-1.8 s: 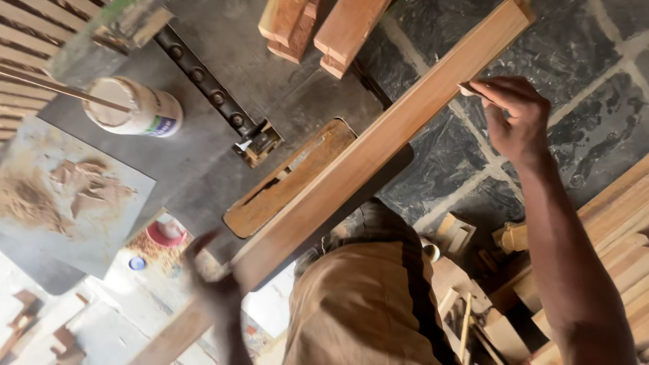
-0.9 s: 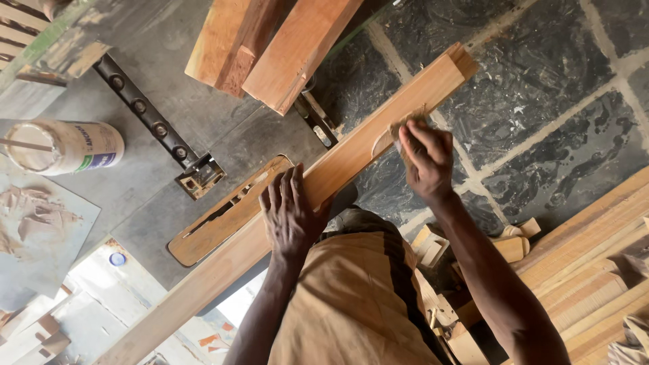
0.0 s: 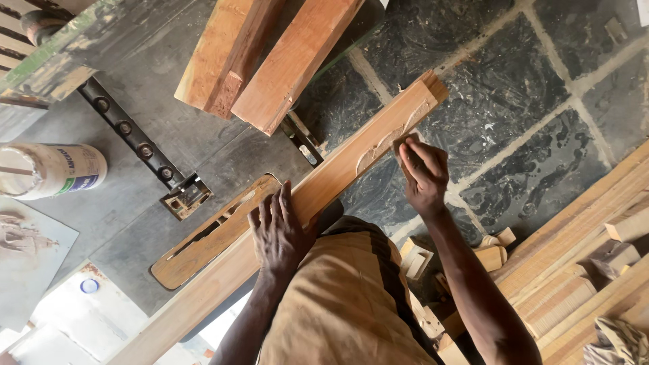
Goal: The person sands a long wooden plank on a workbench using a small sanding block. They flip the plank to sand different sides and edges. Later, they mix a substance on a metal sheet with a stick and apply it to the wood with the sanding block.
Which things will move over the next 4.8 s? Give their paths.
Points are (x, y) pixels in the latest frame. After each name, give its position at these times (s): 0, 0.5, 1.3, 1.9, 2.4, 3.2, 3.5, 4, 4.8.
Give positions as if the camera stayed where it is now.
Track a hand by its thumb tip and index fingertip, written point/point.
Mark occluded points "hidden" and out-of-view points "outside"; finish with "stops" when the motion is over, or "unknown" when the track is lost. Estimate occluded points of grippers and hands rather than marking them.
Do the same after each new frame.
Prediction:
long wooden plank: (264, 237) (252, 247) (267, 246) (254, 250) (254, 216) (264, 234) (258, 214) (256, 202) (267, 192)
small orange sanding block: (406, 145) (413, 109) (361, 167) (396, 191) (398, 187) (307, 156) (298, 143) (301, 161) (303, 156)
left hand: (319, 216)/(284, 181) (304, 225)/(278, 196) (309, 231)/(289, 192) (288, 242)/(266, 213) (293, 203)/(276, 180) (293, 235)/(269, 204) (281, 209)/(266, 180) (277, 185)/(266, 152) (294, 214)/(267, 150)
right hand: (402, 159)/(401, 149) (422, 118)/(416, 109) (369, 172)/(361, 163) (402, 191)/(405, 183) (407, 190)/(409, 174) (309, 161)/(303, 152) (308, 149)/(305, 142) (310, 164)/(303, 156) (307, 160)/(302, 157)

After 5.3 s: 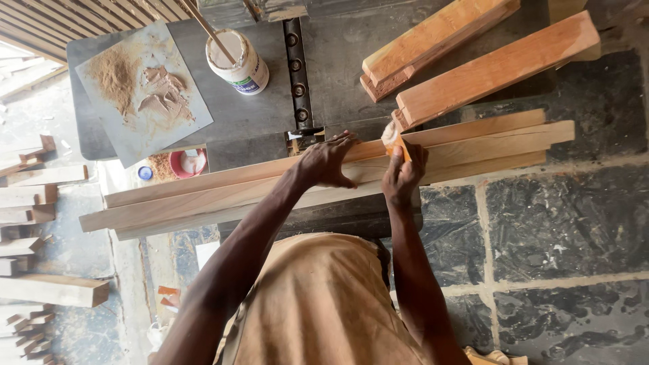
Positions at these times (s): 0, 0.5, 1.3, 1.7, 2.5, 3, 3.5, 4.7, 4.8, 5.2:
long wooden plank: (330, 174) (317, 184) (323, 199) (323, 199) (283, 193) (273, 192) (273, 193) (267, 192) (263, 192) (260, 189)
small orange sanding block: (396, 142) (387, 143) (419, 207) (395, 208) (332, 185) (346, 183) (356, 203) (384, 185) (383, 187) (394, 181)
left hand: (354, 188)/(356, 139) (354, 193)/(341, 148) (353, 213)/(358, 182) (334, 254)/(355, 241) (189, 192)/(188, 178) (186, 181)/(192, 177) (185, 181)/(190, 178) (183, 181)/(186, 174) (182, 180)/(185, 172) (184, 176)/(187, 169)
right hand: (398, 146)/(397, 140) (389, 149)/(391, 144) (426, 211)/(422, 201) (399, 215)/(399, 200) (332, 198)/(326, 183) (344, 195)/(341, 183) (359, 200)/(354, 192) (384, 194)/(381, 180) (382, 194)/(380, 181) (402, 190)/(400, 182)

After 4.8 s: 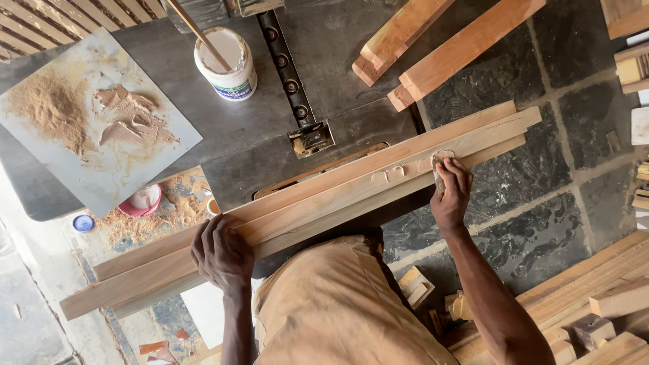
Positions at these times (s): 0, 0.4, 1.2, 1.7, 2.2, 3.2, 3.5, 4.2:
long wooden plank: (309, 208) (305, 205) (317, 190) (327, 182) (330, 182) (341, 197) (327, 202) (335, 207)
small orange sanding block: (441, 167) (443, 157) (445, 130) (392, 146) (349, 173) (513, 134) (527, 119) (533, 129)
left hand: (228, 227)/(229, 217) (227, 222)/(228, 213) (221, 219)/(224, 212) (228, 228)/(231, 218) (238, 223)/(239, 217) (240, 212)/(214, 216) (223, 221)/(210, 224) (228, 240)/(228, 230)
right hand: (440, 174)/(438, 162) (455, 164)/(451, 157) (446, 136)/(450, 128) (395, 153)/(395, 144) (352, 181)/(351, 173) (517, 138)/(516, 127) (530, 128)/(529, 114) (545, 136)/(538, 128)

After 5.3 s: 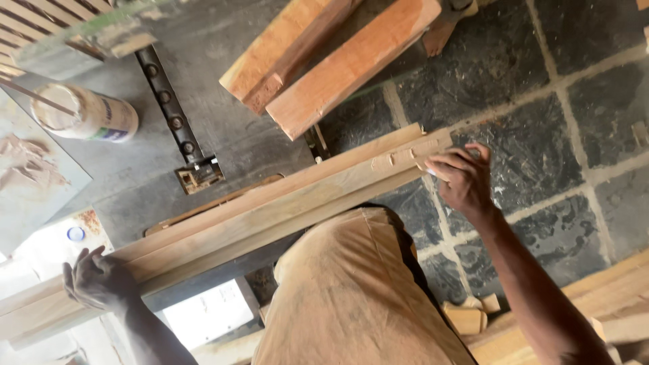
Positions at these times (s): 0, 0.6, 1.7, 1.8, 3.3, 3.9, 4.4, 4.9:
long wooden plank: (241, 228) (229, 220) (239, 215) (238, 214) (253, 225) (248, 228) (244, 219) (235, 212)
small orange sanding block: (426, 165) (440, 161) (438, 159) (434, 152) (425, 128) (431, 132) (430, 135) (405, 140)
left hand: (95, 259)/(100, 248) (84, 259)/(87, 242) (83, 267)/(87, 247) (82, 263)/(85, 244) (95, 271)/(106, 259) (108, 261)/(120, 251) (120, 247)/(133, 242) (116, 242)/(131, 237)
right hand: (444, 164)/(432, 164) (455, 162)/(445, 161) (442, 161)/(441, 153) (430, 155)/(431, 144) (433, 133)/(427, 123) (438, 143)/(430, 131) (438, 144)/(433, 130) (412, 147)/(405, 133)

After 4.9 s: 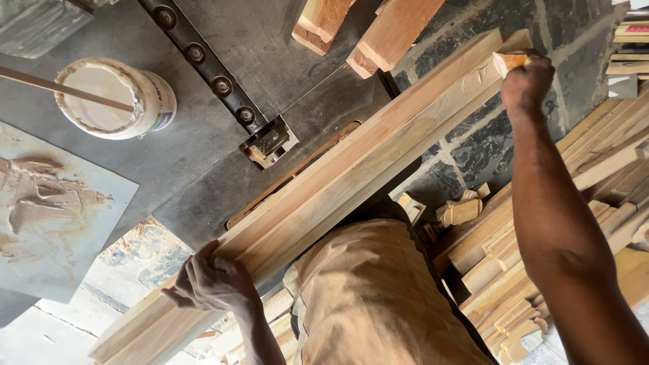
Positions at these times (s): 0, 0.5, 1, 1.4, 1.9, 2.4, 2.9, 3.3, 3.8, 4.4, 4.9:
long wooden plank: (330, 185) (324, 195) (298, 215) (306, 195) (311, 192) (301, 205) (298, 201) (306, 211) (339, 213) (363, 214) (363, 214)
small orange sanding block: (510, 63) (476, 90) (402, 182) (467, 132) (478, 84) (506, 88) (464, 125) (511, 101) (546, 77) (533, 90) (536, 64)
left hand: (204, 257)/(216, 246) (212, 261)/(221, 248) (179, 243)/(189, 241) (174, 227)/(185, 222) (185, 224)/(191, 217) (184, 224)/(190, 222) (181, 215)/(187, 212) (162, 230)/(163, 227) (234, 211)/(212, 216) (303, 191)/(273, 188) (356, 161)/(347, 144)
right hand: (521, 71)/(509, 55) (486, 98)/(471, 87) (409, 187)/(396, 178) (479, 136)/(473, 127) (481, 104)/(479, 97) (514, 90)/(503, 80) (477, 126)/(471, 127) (512, 107)/(509, 106) (559, 76)/(541, 83) (543, 83)/(529, 101) (547, 56)/(532, 74)

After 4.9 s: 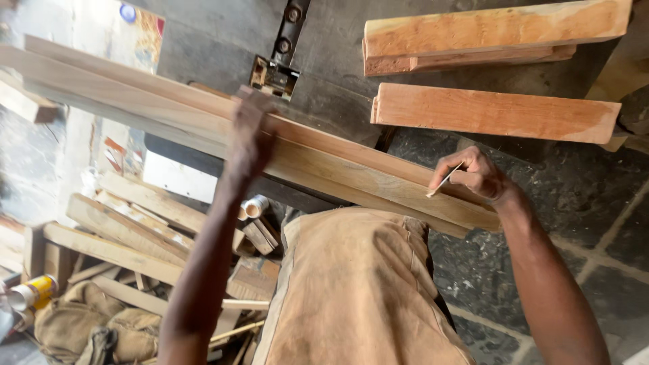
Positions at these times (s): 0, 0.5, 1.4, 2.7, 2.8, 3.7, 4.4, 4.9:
small orange sanding block: (444, 180) (469, 184) (332, 161) (287, 194) (281, 191) (263, 169) (252, 178) (240, 162)
left hand: (276, 124)/(277, 106) (374, 174)/(382, 165) (301, 199)/(306, 183) (299, 224)/(281, 187) (290, 215)/(276, 183) (284, 184)/(261, 162) (279, 191)/(261, 169) (259, 175)/(236, 156)
right hand: (454, 180)/(437, 185) (490, 187)/(483, 181) (339, 141)/(320, 147) (310, 182)/(301, 175) (301, 185)/(289, 175) (346, 157)/(339, 151) stops

